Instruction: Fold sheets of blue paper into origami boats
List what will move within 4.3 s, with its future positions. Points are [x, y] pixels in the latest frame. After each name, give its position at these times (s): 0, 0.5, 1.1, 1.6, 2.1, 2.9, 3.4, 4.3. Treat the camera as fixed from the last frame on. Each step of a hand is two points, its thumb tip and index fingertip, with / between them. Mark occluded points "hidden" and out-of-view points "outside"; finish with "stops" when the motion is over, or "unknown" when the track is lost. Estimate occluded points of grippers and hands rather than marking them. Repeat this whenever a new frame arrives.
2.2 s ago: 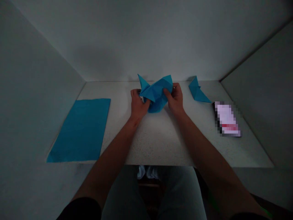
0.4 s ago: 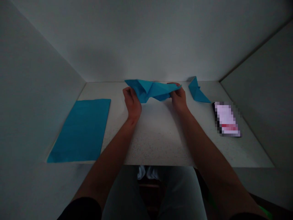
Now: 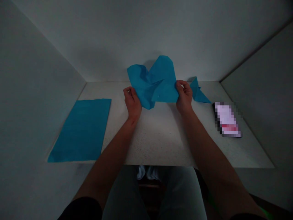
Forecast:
creased blue paper sheet: [153, 83] [160, 90] [159, 103] [159, 107] [161, 95] [150, 88] [118, 102] [87, 130]
left hand: [133, 87]/[132, 90] [139, 87]/[139, 90] [147, 89]/[148, 94] [156, 97]/[155, 97] [143, 88]/[145, 87] [130, 85]/[133, 84] [91, 103]/[92, 102] [83, 156]/[40, 158]
right hand: [177, 83]/[175, 82] [181, 83]/[178, 79] [165, 95]/[166, 86] [161, 98]/[163, 89] [180, 83]/[180, 81] [168, 92]/[168, 83] [173, 88]/[175, 86] [170, 90]/[170, 88]

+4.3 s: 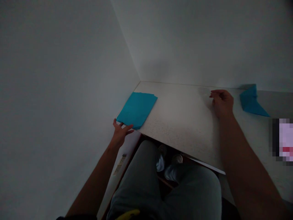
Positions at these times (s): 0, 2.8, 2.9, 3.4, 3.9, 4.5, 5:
blue origami boat paper: [252, 103] [222, 82] [202, 88] [204, 95] [198, 103] [191, 106] [191, 102]
left hand: [132, 124]/[115, 117] [208, 98]/[205, 100] [197, 101]/[194, 103] [196, 109]/[197, 110] [195, 103]/[195, 98] [191, 96]/[187, 97] [183, 90]/[182, 95]
right hand: [210, 95]/[212, 93] [211, 89]/[205, 95] [213, 89]/[205, 94] [206, 93]/[208, 91] [198, 100]/[198, 97] [195, 103]/[194, 98] [198, 101]/[196, 95]

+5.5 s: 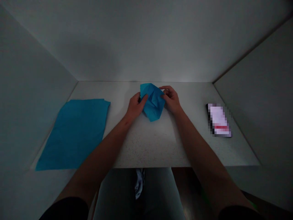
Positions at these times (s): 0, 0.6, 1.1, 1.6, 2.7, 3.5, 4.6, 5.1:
blue origami boat paper: [152, 101] [156, 103] [157, 105] [154, 101] [159, 100] [150, 104] [151, 112] [149, 111]
left hand: [148, 95]/[145, 97] [151, 100]/[146, 104] [154, 103]/[149, 105] [146, 92]/[143, 96] [127, 86]/[127, 89] [109, 83]/[111, 88] [151, 108]/[153, 103] [154, 135]/[161, 122]
right hand: [158, 94]/[160, 89] [152, 98]/[154, 94] [153, 96]/[155, 95] [175, 84]/[169, 90] [189, 82]/[173, 87] [172, 91]/[171, 89] [162, 100]/[162, 96] [161, 99]/[160, 95]

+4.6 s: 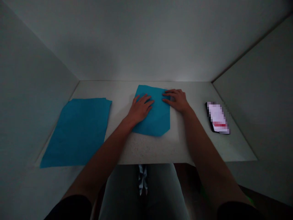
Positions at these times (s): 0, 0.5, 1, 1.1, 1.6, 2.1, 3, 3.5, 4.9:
blue origami boat paper: [152, 111] [150, 109] [152, 113] [152, 115] [152, 116] [155, 126] [151, 136] [87, 124] [89, 127]
left hand: [152, 107]/[154, 102] [155, 133]/[162, 121] [171, 150]/[170, 128] [172, 154]/[171, 132] [152, 134]/[146, 119] [149, 164]/[140, 140] [121, 137]/[120, 136] [54, 147]/[48, 141] [103, 124]/[91, 113]
right hand: [162, 99]/[162, 95] [162, 98]/[161, 94] [161, 99]/[160, 94] [161, 99]/[160, 94] [160, 99]/[159, 95] [162, 97]/[161, 94] [165, 96]/[163, 94] [165, 95]/[164, 93] [171, 96]/[170, 95]

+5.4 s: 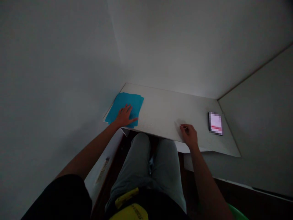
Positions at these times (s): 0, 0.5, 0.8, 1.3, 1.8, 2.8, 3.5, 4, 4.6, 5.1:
blue origami boat paper: [125, 109] [125, 108] [126, 109] [166, 119] [165, 120] [167, 116] [167, 116] [166, 118] [169, 122] [167, 121]
left hand: [136, 117]/[132, 106] [130, 122]/[132, 119] [131, 117]/[133, 117] [172, 137]/[176, 138] [147, 140]/[153, 120] [153, 123]/[155, 123] [154, 122]/[155, 123] [154, 122]/[152, 116] [165, 127]/[169, 119] [163, 126]/[166, 119]
right hand: [181, 125]/[180, 125] [178, 125]/[179, 126] [177, 125]/[178, 126] [173, 136]/[172, 125] [178, 132]/[174, 130] [176, 128]/[176, 127] [178, 126]/[177, 129] [177, 127]/[181, 123] [175, 129]/[172, 123] [168, 143]/[169, 126]

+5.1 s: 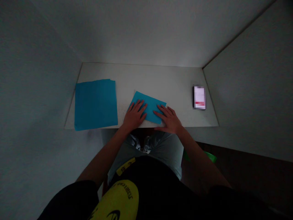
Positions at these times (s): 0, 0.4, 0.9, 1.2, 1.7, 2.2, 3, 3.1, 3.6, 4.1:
left hand: [146, 114]/[148, 105] [150, 123]/[148, 106] [146, 114]/[147, 105] [146, 114]/[147, 105] [144, 128]/[146, 118] [147, 113]/[144, 110] [143, 110]/[148, 109] [144, 111]/[149, 110] [147, 131]/[150, 113] [140, 123]/[143, 119]
right hand: [154, 130]/[153, 112] [158, 126]/[158, 109] [155, 121]/[151, 116] [151, 117]/[148, 107] [153, 113]/[150, 105] [152, 114]/[152, 107] [159, 113]/[158, 106] [158, 113]/[157, 107] [162, 110]/[166, 103] [163, 112]/[161, 106]

